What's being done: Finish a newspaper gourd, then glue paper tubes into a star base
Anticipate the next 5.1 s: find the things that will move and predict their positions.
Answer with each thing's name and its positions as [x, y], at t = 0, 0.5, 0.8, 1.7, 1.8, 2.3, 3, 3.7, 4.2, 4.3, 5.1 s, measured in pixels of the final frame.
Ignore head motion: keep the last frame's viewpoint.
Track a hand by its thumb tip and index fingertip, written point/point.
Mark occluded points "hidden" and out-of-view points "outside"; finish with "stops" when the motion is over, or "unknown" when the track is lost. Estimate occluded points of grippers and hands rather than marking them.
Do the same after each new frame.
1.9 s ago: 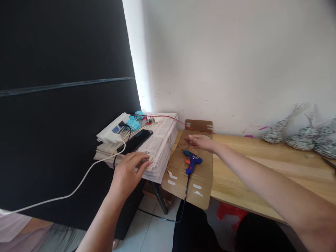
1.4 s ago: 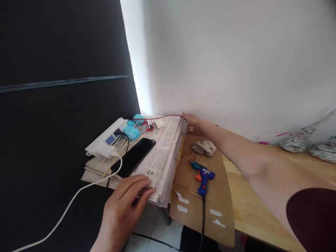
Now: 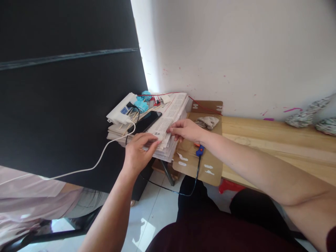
printed newspaper sheet: [168, 118] [168, 117] [169, 114] [170, 113] [170, 113] [170, 113] [168, 108] [169, 110] [168, 115] stops
left hand: [158, 141]/[158, 139] [158, 138]/[157, 138] [157, 138]/[156, 138] [156, 137]/[155, 137] [156, 137]/[155, 138] [155, 137]/[155, 138] [154, 129]/[158, 124] [164, 127]/[164, 121] [166, 112]/[170, 109] [167, 110]/[173, 106] [165, 105]/[171, 103]
right hand: [168, 131]/[168, 133] [165, 131]/[165, 131] [164, 130]/[162, 131] [167, 131]/[163, 133] [167, 131]/[163, 133] [166, 131]/[163, 133] [161, 120]/[166, 122] [167, 117]/[166, 120] [167, 115]/[167, 121] [167, 116]/[167, 121] [169, 117]/[169, 120]

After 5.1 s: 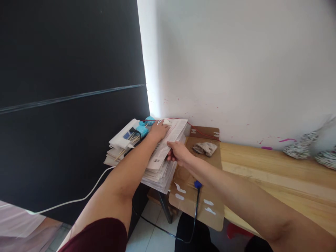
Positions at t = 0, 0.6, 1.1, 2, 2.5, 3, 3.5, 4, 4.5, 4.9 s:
printed newspaper sheet: [167, 141] [167, 146] [168, 145] [176, 153] [275, 187] [287, 196] [298, 204] [302, 208] stops
left hand: [164, 130]/[170, 129] [164, 130]/[170, 129] [170, 127]/[176, 127] [167, 126]/[170, 127] [168, 126]/[172, 126] [211, 154]/[213, 150] [242, 226]/[238, 206] [244, 216]/[239, 207] [233, 201]/[228, 203] [229, 198]/[224, 201]
right hand: [167, 144]/[167, 147] [170, 146]/[173, 152] [167, 147]/[168, 156] [186, 152]/[186, 158] [303, 162]/[284, 155] unknown

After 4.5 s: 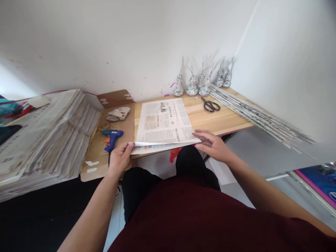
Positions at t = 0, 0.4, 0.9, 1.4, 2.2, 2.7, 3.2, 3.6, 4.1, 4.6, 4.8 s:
printed newspaper sheet: [164, 124] [164, 123] [164, 131] [169, 143] [183, 143] [183, 108] [173, 123] [170, 122] [172, 122] [175, 128] [174, 128]
left hand: [133, 144]/[135, 146] [130, 143]/[132, 147] [130, 150]/[133, 156] [141, 158]/[137, 150] [157, 162]/[151, 141] [135, 111]/[100, 74] [147, 130]/[138, 117] [146, 138]/[145, 136] [143, 141]/[146, 139] [145, 155]/[144, 147] [147, 156]/[146, 148]
right hand: [196, 145]/[193, 135] [200, 140]/[197, 136] [199, 137]/[199, 134] [200, 158]/[196, 155] [215, 130]/[207, 130] [240, 88]/[236, 82] [197, 121]/[196, 116] [196, 130]/[196, 129] [200, 137]/[199, 131] [203, 150]/[201, 140] [201, 152]/[200, 141]

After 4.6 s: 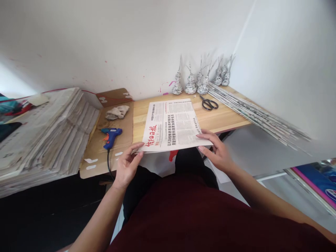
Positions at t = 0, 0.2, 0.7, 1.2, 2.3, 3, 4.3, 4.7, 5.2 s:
printed newspaper sheet: [173, 125] [172, 126] [171, 128] [179, 128] [182, 126] [183, 126] [185, 126] [187, 126] [190, 127]
left hand: [143, 152]/[143, 145] [145, 153]/[144, 146] [145, 138]/[147, 135] [185, 158]/[175, 126] [134, 165]/[150, 150] [138, 166]/[149, 150] [138, 165]/[149, 149] [138, 164]/[150, 151] [137, 161]/[150, 149]
right hand: [200, 147]/[198, 137] [199, 149]/[198, 139] [190, 154]/[192, 136] [200, 122]/[191, 124] [230, 128]/[231, 127] [252, 120]/[249, 120] [253, 123]/[260, 117] [256, 114]/[259, 107] [262, 111]/[269, 104]

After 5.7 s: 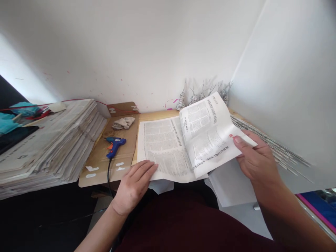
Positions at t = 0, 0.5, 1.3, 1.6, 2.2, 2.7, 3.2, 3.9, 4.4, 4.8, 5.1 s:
printed newspaper sheet: [186, 144] [170, 149] [174, 153] [173, 157] [169, 147] stops
left hand: [147, 174]/[158, 166] [163, 184]/[171, 177] [156, 175]/[159, 164] [147, 164]/[153, 158] [161, 166]/[166, 163] [165, 168]/[168, 162] [170, 174]/[169, 161] [172, 175]/[169, 161] [171, 171]/[170, 162] stops
right hand: [234, 137]/[232, 131] [188, 178]/[172, 169] [192, 181]/[175, 177] [194, 177]/[179, 178] [210, 169]/[208, 150] [214, 176]/[210, 157] [214, 177]/[209, 156] [218, 168]/[212, 155] [214, 161]/[206, 154] [215, 164]/[210, 152] [215, 160]/[210, 151]

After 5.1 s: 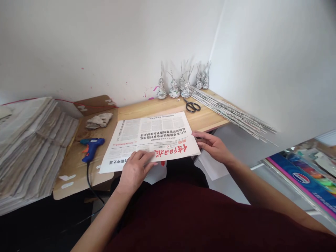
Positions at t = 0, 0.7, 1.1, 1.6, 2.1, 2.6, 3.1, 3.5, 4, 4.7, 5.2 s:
printed newspaper sheet: [150, 139] [152, 138] [158, 136] [149, 129] [153, 137] [152, 134] [152, 133] [149, 134] [146, 138] [144, 136] [147, 138]
left hand: [154, 162]/[154, 154] [156, 167]/[152, 154] [123, 152]/[126, 148] [89, 101]/[90, 99] [129, 122]/[130, 115] [133, 126]/[142, 118] [134, 128]/[133, 122] [124, 146]/[127, 141] [101, 192]/[105, 172] [108, 180]/[114, 170] [112, 178]/[116, 167]
right hand: [198, 143]/[193, 136] [193, 135]/[191, 135] [195, 125]/[195, 126] [181, 97]/[182, 99] [164, 102]/[168, 93] [168, 113]/[169, 105] [176, 112]/[174, 108] [198, 136]/[191, 127] [196, 147]/[187, 139] [195, 140]/[188, 133] [190, 141]/[183, 133]

